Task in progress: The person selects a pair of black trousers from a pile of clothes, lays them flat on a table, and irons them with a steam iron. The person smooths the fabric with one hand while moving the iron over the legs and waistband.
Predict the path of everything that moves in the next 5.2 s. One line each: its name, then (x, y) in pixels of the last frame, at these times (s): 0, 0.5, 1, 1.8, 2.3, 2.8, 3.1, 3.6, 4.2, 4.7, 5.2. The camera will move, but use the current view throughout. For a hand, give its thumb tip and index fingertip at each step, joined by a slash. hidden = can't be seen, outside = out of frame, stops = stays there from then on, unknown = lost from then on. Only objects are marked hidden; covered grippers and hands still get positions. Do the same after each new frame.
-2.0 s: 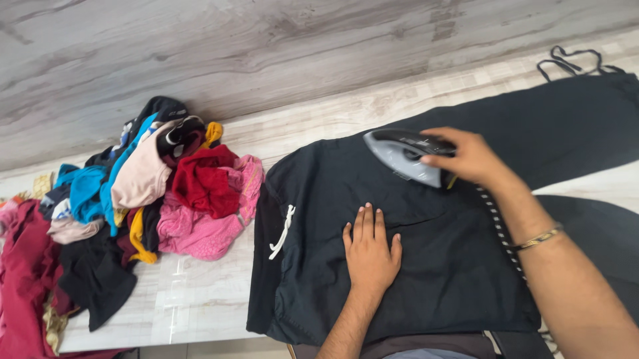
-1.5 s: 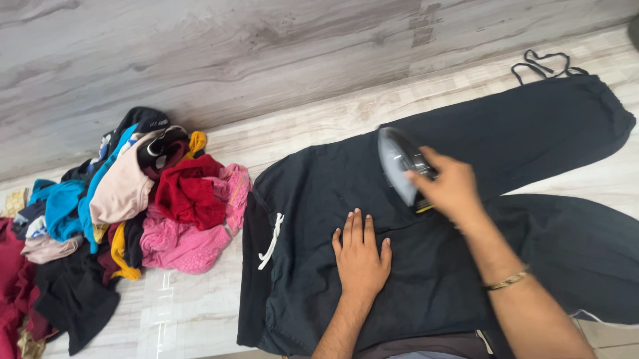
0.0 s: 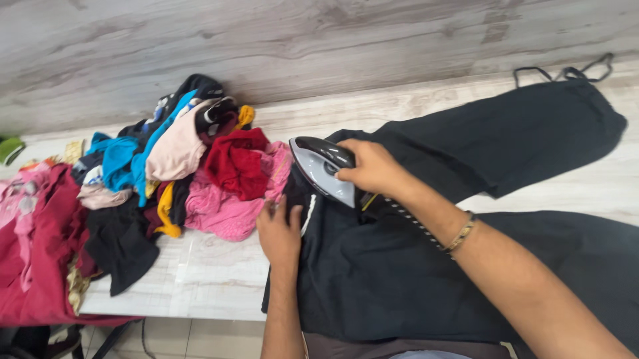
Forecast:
grey and black iron: (327, 172) (362, 169) (327, 165) (323, 178) (327, 188) (354, 179) (408, 164) (485, 151) (615, 139) (520, 147) (625, 136)
left hand: (300, 209)/(284, 196) (316, 192)/(301, 170) (306, 194)/(289, 166) (309, 209)/(275, 163) (307, 209)/(276, 164) (306, 207)/(273, 166) (302, 209)/(273, 169) (359, 170)/(341, 144) (369, 176)/(344, 149) (489, 181)/(476, 146) (483, 179)/(474, 145)
right hand: (338, 175)/(337, 151) (367, 174)/(367, 136) (331, 172)/(331, 136) (331, 182)/(326, 149) (335, 194)/(334, 161) (360, 183)/(367, 149) (416, 168)/(424, 136) (487, 149)/(507, 119) (620, 133)/outside (526, 149)/(549, 118) (628, 128)/outside

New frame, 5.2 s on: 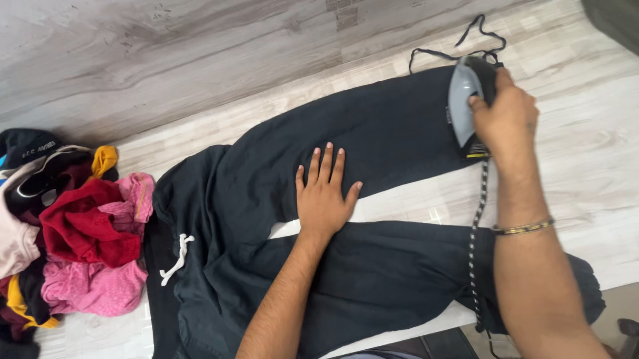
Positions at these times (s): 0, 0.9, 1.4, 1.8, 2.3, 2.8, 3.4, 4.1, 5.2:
grey and black iron: (470, 106) (391, 135) (410, 128) (431, 120) (429, 120) (379, 181) (374, 188) (434, 181) (418, 166)
black trousers: (319, 229) (319, 229) (319, 229) (319, 229) (304, 211) (294, 216) (293, 216) (315, 211) (328, 198)
left hand: (360, 184)/(341, 151) (359, 188)/(338, 156) (357, 188)/(335, 155) (403, 220)/(395, 187) (379, 212)/(366, 166) (362, 202)/(345, 163) (355, 204)/(339, 171) (393, 229)/(382, 199) (439, 276)/(431, 243)
right hand: (470, 99)/(503, 66) (392, 134)/(411, 100) (414, 128)/(432, 91) (430, 118)/(454, 82) (428, 120)/(450, 82) (387, 192)/(397, 144) (376, 189)/(389, 149) (435, 180)/(454, 142) (421, 168)/(436, 131)

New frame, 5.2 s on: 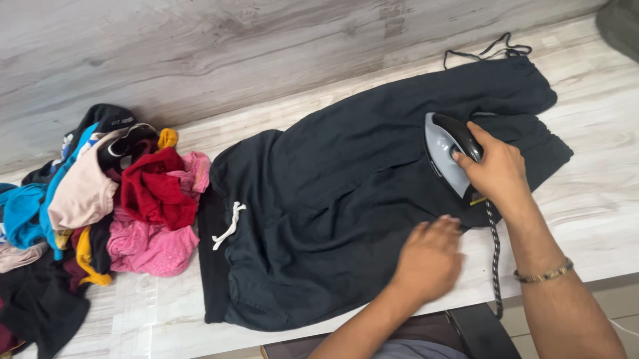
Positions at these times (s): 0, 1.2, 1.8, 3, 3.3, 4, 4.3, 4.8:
grey and black iron: (452, 157) (620, 171) (612, 232) (588, 236) stops
black trousers: (349, 194) (349, 194) (349, 178) (369, 166) (355, 166) (342, 155) (335, 198) (331, 174)
left hand: (460, 258)/(456, 227) (453, 249)/(450, 212) (486, 207)/(487, 175) (211, 293)/(212, 275) (148, 267)/(141, 256) (247, 166)/(231, 145) (394, 251)/(386, 219) (364, 236)/(351, 228)
right hand: (455, 158)/(473, 126) (612, 202)/(635, 190) (553, 249)/(587, 247) (455, 165)/(449, 148) (497, 119)/(496, 121) (456, 63)/(454, 51) (458, 153)/(437, 148) (436, 229)/(425, 203)

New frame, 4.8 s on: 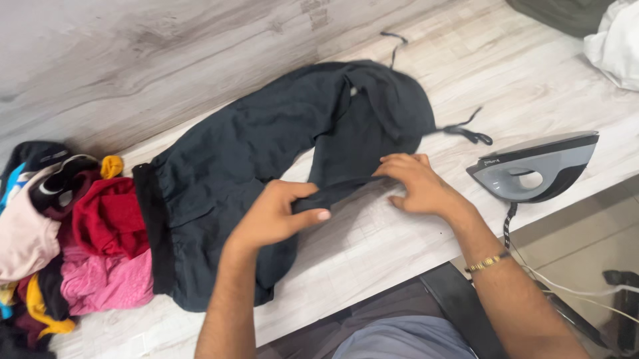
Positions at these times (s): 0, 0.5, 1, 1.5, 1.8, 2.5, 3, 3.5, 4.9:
grey and black iron: (534, 170) (534, 170) (534, 170) (534, 170) (534, 170) (534, 170) (576, 161) outside (535, 142)
black trousers: (290, 170) (302, 191) (288, 186) (305, 193) (306, 196) (309, 202) (309, 202) (337, 164) (342, 167)
left hand: (326, 217)/(314, 214) (210, 189)/(215, 198) (168, 203)/(176, 213) (266, 172)/(257, 156) (196, 264)/(196, 256) (276, 258)/(266, 240) (484, 236)/(487, 198) (549, 162)/(544, 131) (437, 202)/(417, 161)
right hand: (396, 199)/(381, 177) (439, 122)/(471, 131) (452, 174)/(453, 147) (458, 149)/(474, 130) (384, 231)/(387, 200) (450, 225)/(459, 223) (563, 160)/(610, 156) outside (539, 141)/(542, 104)

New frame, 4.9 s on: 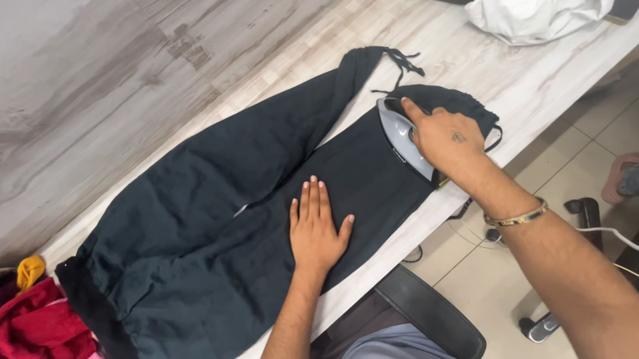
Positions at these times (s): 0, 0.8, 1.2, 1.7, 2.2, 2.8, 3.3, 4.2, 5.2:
grey and black iron: (409, 140) (407, 149) (436, 130) (454, 129) (391, 168) (374, 205) (302, 250) (226, 321) (217, 338)
left hand: (352, 218)/(321, 185) (360, 201)/(328, 173) (365, 195)/(334, 167) (368, 197)/(337, 168) (376, 188)/(354, 170) (388, 180)/(366, 160) (298, 219)/(282, 199) (223, 290)/(207, 265) outside/(162, 358)
right hand: (416, 135)/(407, 100) (417, 142)/(399, 116) (446, 121)/(421, 95) (463, 126)/(451, 90) (399, 167)/(399, 125) (403, 162)/(400, 131) (409, 168)/(401, 138) (245, 276)/(234, 264) (236, 337)/(209, 302)

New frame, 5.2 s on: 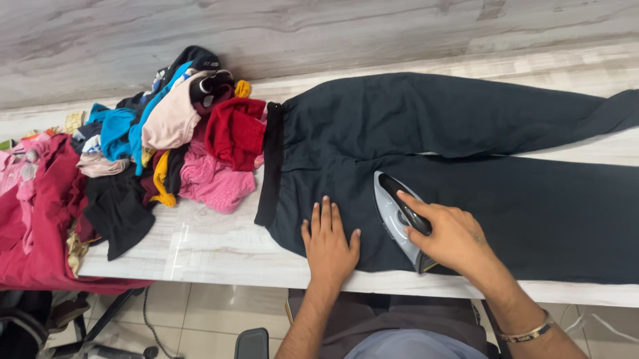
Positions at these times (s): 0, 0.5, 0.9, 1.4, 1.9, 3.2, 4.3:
grey and black iron: (404, 219) (469, 228) (493, 223) (424, 202) (384, 188) (550, 214) (420, 214)
left hand: (355, 227)/(332, 202) (368, 139)/(377, 133) (379, 128)/(370, 118) (359, 182)/(362, 171) (322, 183)/(304, 159) (392, 186)/(385, 162) (440, 225)/(429, 183)
right hand: (406, 231)/(400, 192) (468, 239)/(478, 198) (494, 236)/(511, 197) (427, 218)/(435, 175) (377, 199)/(382, 165) (545, 218)/(579, 187) (471, 217)/(480, 186)

